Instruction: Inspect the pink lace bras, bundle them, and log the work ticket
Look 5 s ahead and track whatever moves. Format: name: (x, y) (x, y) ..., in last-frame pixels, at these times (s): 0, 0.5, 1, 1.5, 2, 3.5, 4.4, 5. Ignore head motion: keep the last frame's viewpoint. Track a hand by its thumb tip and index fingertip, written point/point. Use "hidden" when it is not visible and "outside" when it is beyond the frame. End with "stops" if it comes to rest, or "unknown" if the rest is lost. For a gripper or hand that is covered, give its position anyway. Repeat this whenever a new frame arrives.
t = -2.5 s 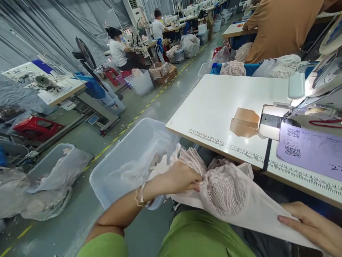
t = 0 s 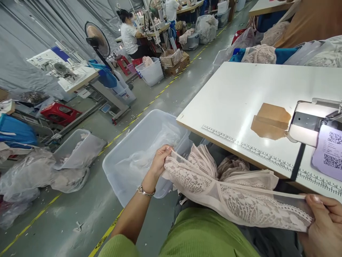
stack of pink lace bras: (216, 170) (216, 170) (216, 170) (217, 180) (222, 188) (227, 193) (228, 201) (225, 202)
pink lace bra: hidden hidden hidden hidden hidden hidden (245, 179) (242, 187)
left hand: (174, 147)/(172, 152) (184, 147)/(182, 153) (192, 147)/(192, 146) (220, 202)/(213, 179) unknown

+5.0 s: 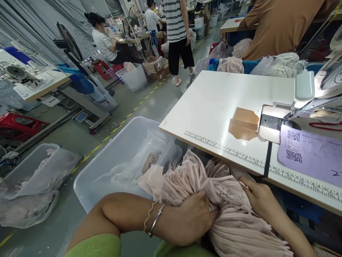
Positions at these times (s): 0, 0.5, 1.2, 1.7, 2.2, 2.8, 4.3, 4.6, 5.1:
stack of pink lace bras: (211, 207) (201, 198) stops
pink lace bra: (224, 189) (236, 192) (252, 159) (209, 160) (194, 150) (194, 147) (196, 146) (197, 146) (196, 168)
left hand: (204, 222)/(210, 213) (207, 222)/(211, 223) (223, 170)/(212, 158) (174, 126)/(161, 137) (185, 133)/(181, 132) (185, 129)/(182, 128) (186, 127)/(182, 129) (186, 128)/(182, 129) (155, 183)/(136, 185)
right hand: (238, 181)/(239, 187) (284, 161)/(275, 170) (310, 91)/(288, 118) (265, 148)/(260, 158) (227, 148)/(225, 153) (225, 142)/(225, 148) (232, 156)/(230, 148) (232, 156)/(229, 148) (224, 180)/(197, 168)

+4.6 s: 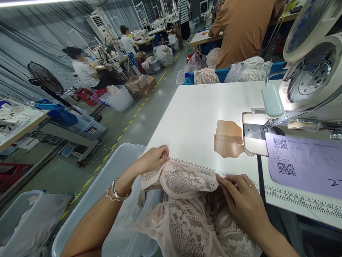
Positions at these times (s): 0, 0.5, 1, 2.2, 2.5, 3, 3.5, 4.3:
stack of pink lace bras: (202, 228) (202, 228) (202, 228) (190, 205) (186, 207) (191, 213) (192, 203) (192, 209)
pink lace bra: (183, 178) outside (218, 235) (192, 196) (188, 191) (192, 199) (189, 193) (191, 202)
right hand: (223, 183)/(218, 175) outside/(178, 227) (274, 245)/outside (228, 202)/(221, 196) (224, 214)/(227, 217) unknown

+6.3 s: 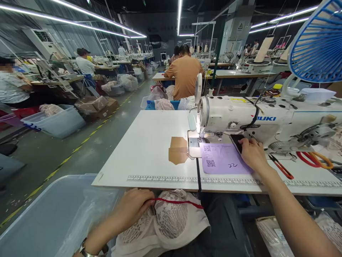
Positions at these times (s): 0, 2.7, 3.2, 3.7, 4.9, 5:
red fabric tie strip: (176, 202) hidden hidden (152, 215) (170, 227) (166, 242)

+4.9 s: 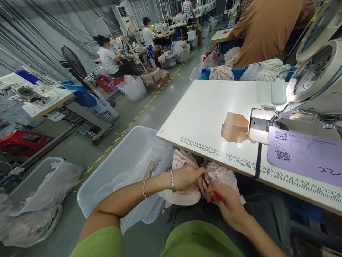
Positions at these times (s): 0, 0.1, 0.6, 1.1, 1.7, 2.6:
red fabric tie strip: (209, 189) (205, 197) (199, 187) (203, 177) (204, 189) (201, 178)
left hand: (198, 184)/(202, 182) (199, 184)/(201, 183) (201, 174)/(198, 175) (200, 170)/(196, 173) (196, 168)/(192, 170) (196, 177)/(197, 177)
right hand: (212, 189)/(210, 202) (214, 203)/(210, 215) (200, 211)/(200, 218) (209, 178)/(207, 187) (210, 207)/(206, 220) (206, 186)/(201, 183)

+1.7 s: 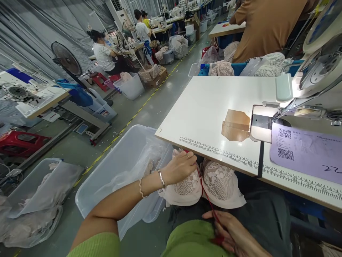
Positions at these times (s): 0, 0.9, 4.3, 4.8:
stack of pink lace bras: (202, 183) (202, 183) (205, 114) (208, 103)
red fabric tie strip: (205, 189) (202, 178) hidden hidden
left hand: (197, 168)/(192, 170) (197, 177)/(197, 176) (194, 123)/(188, 107) (191, 119)/(192, 114)
right hand: (212, 208)/(207, 221) (207, 186)/(202, 183) (207, 107)/(213, 97) (237, 125)/(239, 132)

